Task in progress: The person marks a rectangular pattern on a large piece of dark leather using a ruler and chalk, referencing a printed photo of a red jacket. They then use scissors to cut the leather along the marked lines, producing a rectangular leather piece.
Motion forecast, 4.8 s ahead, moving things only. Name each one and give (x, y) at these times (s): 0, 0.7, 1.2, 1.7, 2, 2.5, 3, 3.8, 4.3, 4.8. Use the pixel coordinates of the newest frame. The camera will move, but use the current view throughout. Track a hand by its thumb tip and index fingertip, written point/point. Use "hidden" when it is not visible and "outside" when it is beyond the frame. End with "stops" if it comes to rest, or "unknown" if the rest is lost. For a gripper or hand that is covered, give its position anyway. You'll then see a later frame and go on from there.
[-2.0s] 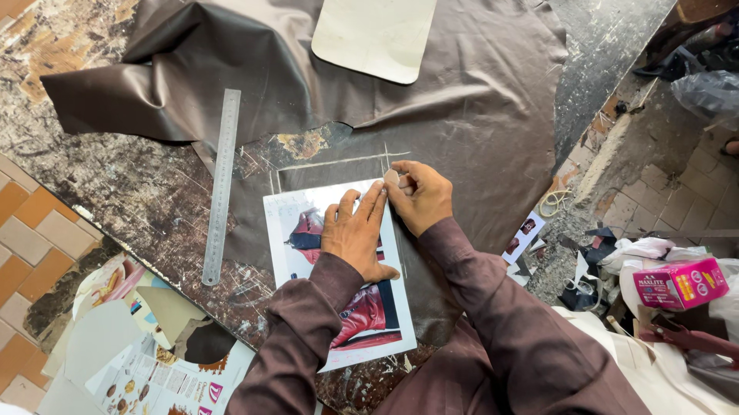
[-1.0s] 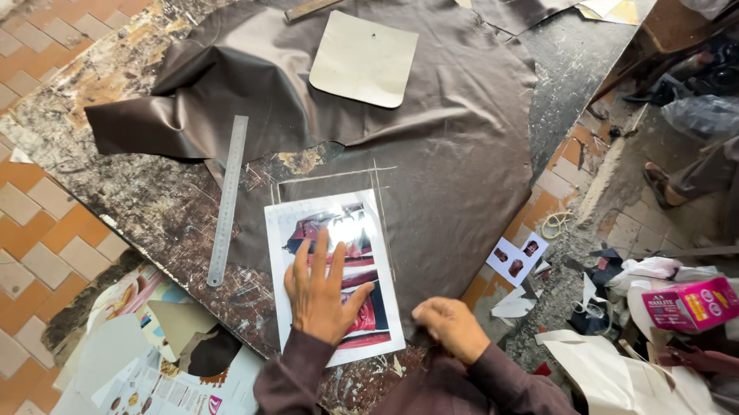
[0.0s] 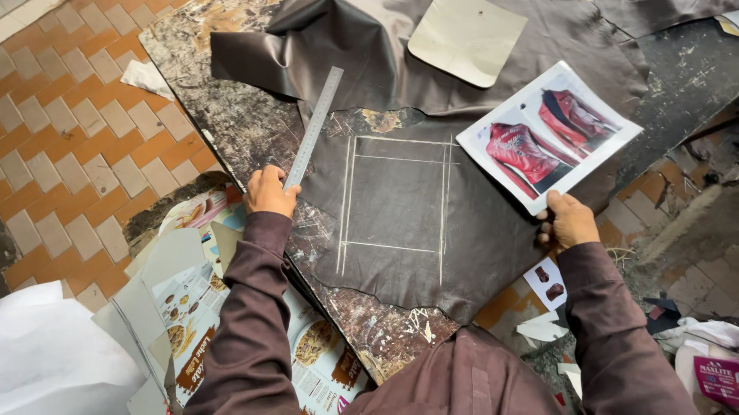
printed photo of a red jacket: (548, 137) (570, 147) stops
steel ruler: (312, 134) (316, 130) (316, 129) (317, 135) (385, 256) (386, 262) (402, 274) (464, 214) (463, 209) (461, 208)
left hand: (300, 186)/(280, 171) (303, 185)/(290, 185) (301, 188)/(288, 187) (298, 190)/(289, 190) (320, 258)/(319, 254) (332, 265)/(329, 244) (337, 274)/(331, 265) (478, 274)/(462, 258) (477, 271)/(460, 264) (471, 269)/(456, 266)
right hand: (550, 188)/(544, 197) (480, 284)/(467, 243) (458, 274)/(448, 237) (474, 293)/(464, 277) (482, 283)/(494, 253) (465, 279)/(466, 258) (474, 279)/(481, 271) (465, 137)/(461, 131) (474, 144)/(464, 133) (473, 143)/(463, 133)

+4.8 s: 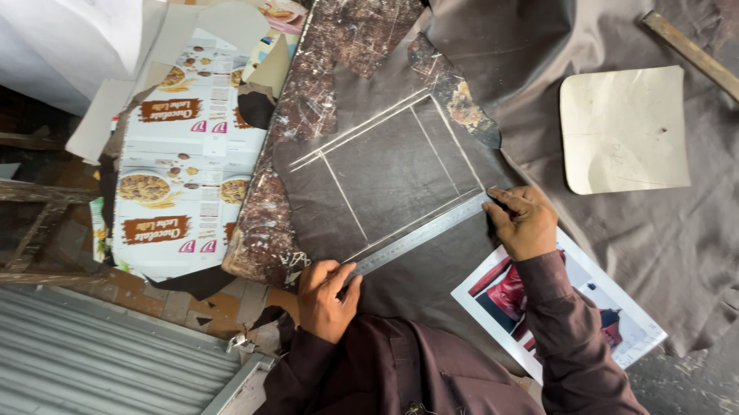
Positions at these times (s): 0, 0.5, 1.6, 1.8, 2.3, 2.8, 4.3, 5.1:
steel ruler: (416, 236) (420, 234) (413, 239) (413, 238) (412, 240) (410, 242) (327, 221) (331, 223)
left hand: (358, 277)/(351, 262) (361, 276)/(367, 262) (388, 293)/(382, 266) (389, 292)/(383, 267) (390, 288)/(384, 264) (387, 281)/(385, 261) (321, 226)/(306, 189) (332, 228)/(302, 162)
right hand: (487, 206)/(491, 190) (487, 206)/(492, 189) (387, 250)/(371, 239) (380, 255)/(363, 244) (391, 261)/(375, 252) (529, 188)/(509, 178) (362, 291)/(377, 274) (361, 300)/(372, 279)

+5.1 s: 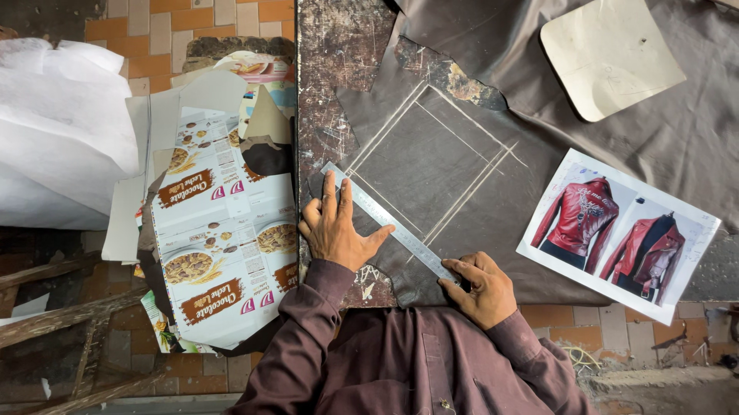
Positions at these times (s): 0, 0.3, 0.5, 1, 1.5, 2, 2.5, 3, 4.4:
printed photo of a red jacket: (618, 236) (618, 236) (618, 236) (618, 236) (618, 236) (618, 236) (618, 236) (618, 236) outside
steel ruler: (390, 225) (392, 224) (389, 223) (387, 222) (380, 217) (380, 218) (392, 220) (390, 221) outside
tailor's chalk: hidden hidden (482, 268) (444, 227) (354, 168) (411, 221) (469, 274) hidden hidden
left hand: (392, 229)/(345, 180) (393, 230)/(346, 179) (393, 229)/(345, 178) (391, 230)/(343, 178) (390, 230)/(341, 178) (389, 230)/(340, 179) (390, 226)/(346, 179) (360, 213)/(336, 180) (578, 220)/(581, 201)
right hand: (444, 283)/(446, 261) (446, 283)/(449, 256) (461, 271)/(464, 245) (439, 233)/(438, 215) (351, 171)/(355, 156) (385, 211)/(383, 200) (458, 268)/(468, 264) (432, 280)/(436, 278) outside

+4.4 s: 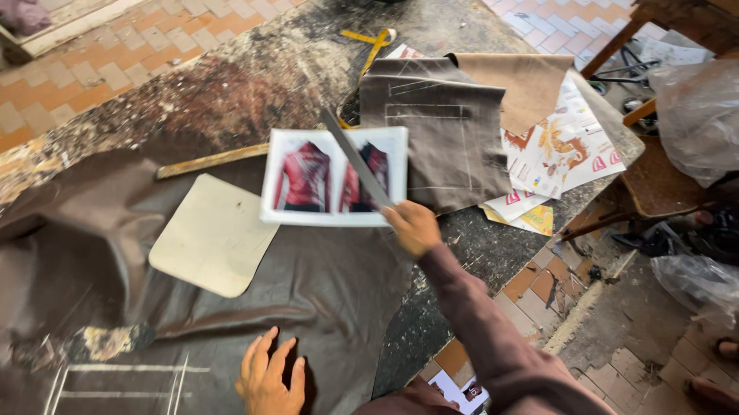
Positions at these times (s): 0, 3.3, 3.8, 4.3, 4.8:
printed photo of a red jacket: (335, 176) hidden (291, 140) stops
steel ruler: (357, 161) hidden (315, 135) stops
left hand: (299, 363)/(291, 344) outside outside outside outside

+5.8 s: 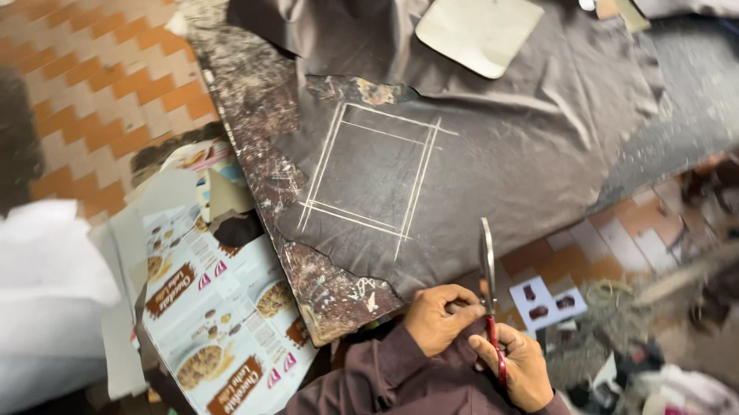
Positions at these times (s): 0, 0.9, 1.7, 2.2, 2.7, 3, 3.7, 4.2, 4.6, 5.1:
red-handled scissors: (490, 302) (398, 327) (398, 323) (405, 295) (410, 275) (410, 264) (423, 215) (431, 189) (438, 189) (474, 142)
left hand: (477, 311)/(475, 303) (377, 284)/(383, 274) (376, 282)/(381, 275) (375, 281)/(380, 275) (377, 281)/(380, 275) (377, 280)/(381, 275) (379, 279)/(381, 273) (378, 279)/(381, 272) (378, 281)/(382, 272) (381, 273)/(379, 276)
right hand: (473, 342)/(478, 348) (391, 350)/(376, 364) (382, 348)/(373, 366) (394, 312)/(384, 336) (397, 286)/(390, 312) (396, 272)/(391, 300) (414, 219)/(408, 248) (423, 189)/(418, 219) (432, 195)/(427, 223) (490, 156)/(520, 161)

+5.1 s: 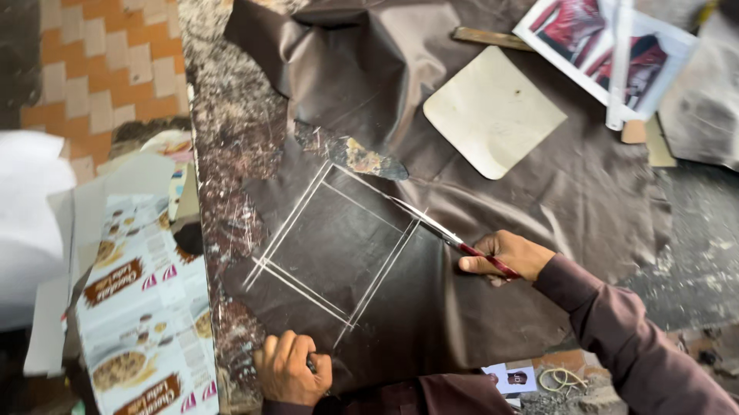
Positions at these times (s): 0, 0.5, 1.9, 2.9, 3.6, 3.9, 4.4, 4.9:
red-handled scissors: (450, 239) (448, 238) (422, 210) (351, 173) (429, 326) (408, 314) (383, 297) (367, 281)
chalk-marked dark leather piece: (338, 242) (338, 242) (337, 259) (271, 243) (284, 274) stops
left hand: (313, 352)/(308, 356) (309, 353)/(305, 356) (291, 361)/(286, 361) (321, 264)/(318, 260) (309, 334)/(313, 332) (309, 333)/(315, 332) (311, 339)/(315, 336) (313, 344)/(315, 339)
right hand: (461, 262)/(491, 275) (455, 269)/(489, 277) (422, 238)/(457, 261) (350, 203)/(392, 205) (442, 356)/(459, 373) (408, 348)/(438, 356) (383, 333)/(405, 343) (362, 307)/(390, 324)

